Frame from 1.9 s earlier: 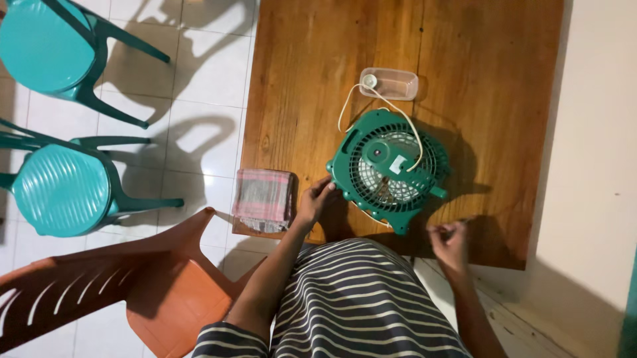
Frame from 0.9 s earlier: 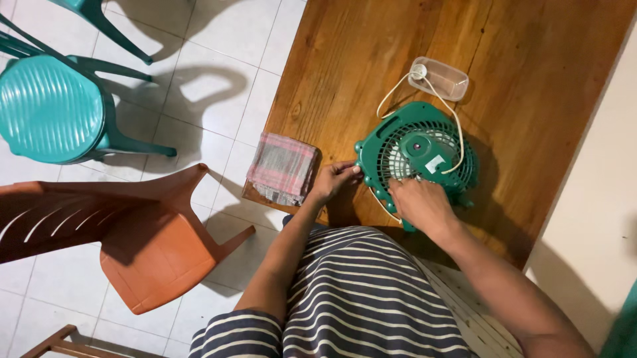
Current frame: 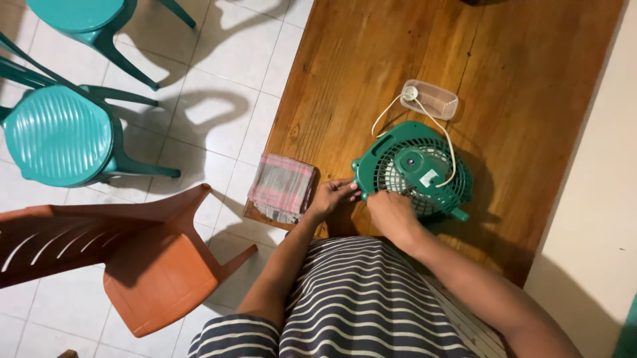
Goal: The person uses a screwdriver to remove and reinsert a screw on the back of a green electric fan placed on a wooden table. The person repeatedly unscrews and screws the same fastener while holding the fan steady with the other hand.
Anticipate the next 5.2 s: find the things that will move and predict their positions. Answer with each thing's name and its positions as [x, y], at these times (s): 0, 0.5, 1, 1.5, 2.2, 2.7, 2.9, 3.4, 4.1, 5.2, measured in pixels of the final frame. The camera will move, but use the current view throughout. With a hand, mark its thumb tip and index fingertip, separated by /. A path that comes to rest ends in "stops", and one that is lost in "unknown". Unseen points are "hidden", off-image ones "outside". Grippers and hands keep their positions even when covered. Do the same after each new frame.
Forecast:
green electric fan: [413, 175] [410, 173] [410, 171] [418, 170] [418, 165] stops
left hand: [353, 185]/[358, 182] [351, 183]/[354, 178] [361, 194]/[353, 177] [370, 195]/[369, 184] [368, 196]/[369, 180] stops
right hand: [378, 208]/[379, 208] [368, 202]/[369, 198] [380, 206]/[382, 201] [389, 200]/[393, 192] [389, 207]/[388, 192] [394, 200]/[397, 191] [394, 201]/[392, 191] [395, 200]/[392, 188] [385, 206]/[381, 196] [390, 201]/[385, 191]

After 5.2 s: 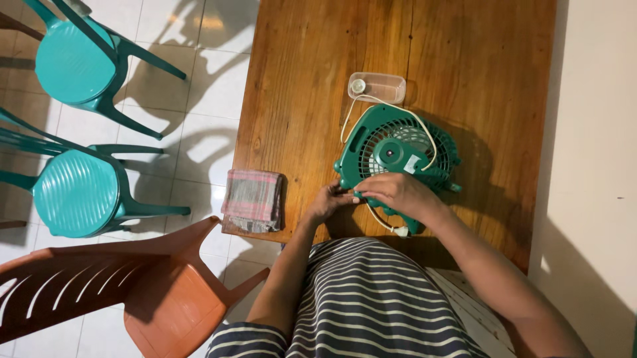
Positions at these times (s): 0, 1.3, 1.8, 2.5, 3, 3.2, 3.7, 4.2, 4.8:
small screwdriver: [363, 192] [360, 190] [363, 194] [364, 188] [360, 191] [361, 188] [385, 197] [379, 195] [369, 198]
right hand: [363, 198]/[357, 189] [358, 198]/[354, 187] [367, 202]/[359, 189] [365, 195]/[357, 184] [363, 197]/[351, 188] [367, 197]/[352, 184] [384, 203]/[383, 189] [380, 201]/[380, 188] [371, 202]/[369, 191]

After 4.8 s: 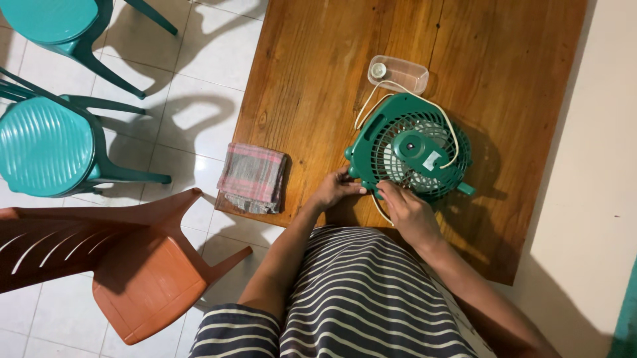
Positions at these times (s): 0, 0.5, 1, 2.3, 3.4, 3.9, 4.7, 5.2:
right hand: [382, 195]/[382, 183] [378, 191]/[370, 180] [373, 187]/[370, 170] [376, 192]/[370, 177] [396, 195]/[394, 182] [394, 194]/[394, 182] [387, 188]/[385, 176] [375, 188]/[374, 179]

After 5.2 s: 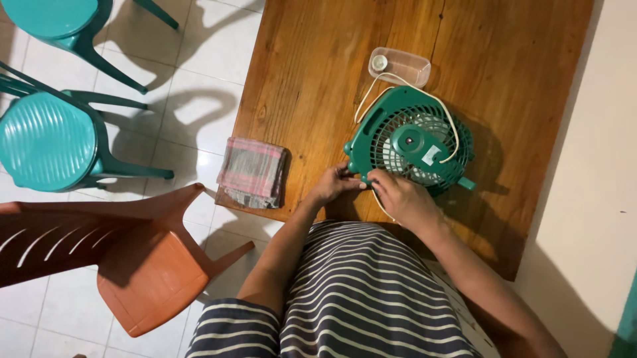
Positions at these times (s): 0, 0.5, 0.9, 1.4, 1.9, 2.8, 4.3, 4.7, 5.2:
left hand: [362, 185]/[364, 165] [362, 186]/[364, 166] [361, 186]/[364, 167] [361, 187]/[363, 167] [361, 187]/[364, 165] [362, 186]/[364, 167] [370, 181]/[377, 160] [371, 181]/[373, 163] [307, 228]/[309, 223]

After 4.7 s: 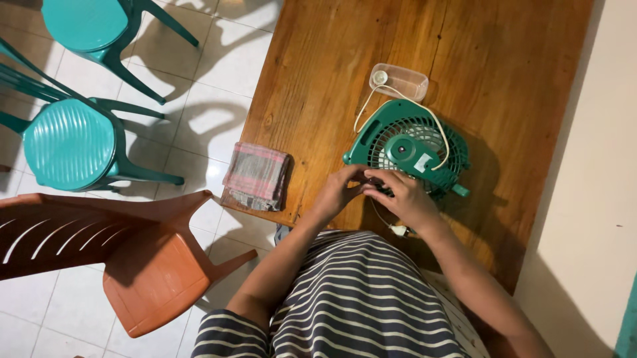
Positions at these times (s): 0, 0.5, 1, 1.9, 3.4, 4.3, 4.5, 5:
small screwdriver: [370, 180] [370, 182] [372, 180] [375, 187] [363, 196] [413, 207] [415, 217] [435, 215]
left hand: [369, 187]/[371, 170] [309, 234]/[311, 230] [257, 204]/[252, 194] [337, 224]/[332, 172] [332, 227]/[329, 174] stops
right hand: [365, 195]/[369, 174] [372, 186]/[368, 176] [370, 186]/[371, 179] [372, 189]/[373, 181] [369, 210]/[360, 193] [416, 212]/[419, 200] [423, 221]/[423, 212] [453, 222]/[450, 214]

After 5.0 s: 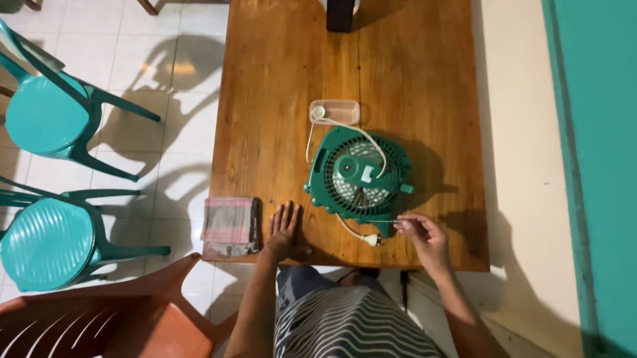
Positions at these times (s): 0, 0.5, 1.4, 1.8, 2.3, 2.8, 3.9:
small screwdriver: [392, 222] [381, 228] [356, 228] [349, 220] [342, 219] [329, 219] [333, 218]
left hand: [311, 252]/[296, 207] [315, 256]/[298, 210] [310, 204]/[315, 199] [324, 224]/[330, 216] [325, 217]/[329, 213] stops
right hand: [408, 224]/[405, 217] [402, 224]/[398, 219] [365, 236]/[363, 226] [356, 226]/[357, 217] [343, 224]/[347, 217] [328, 223]/[332, 220] [339, 226]/[339, 215]

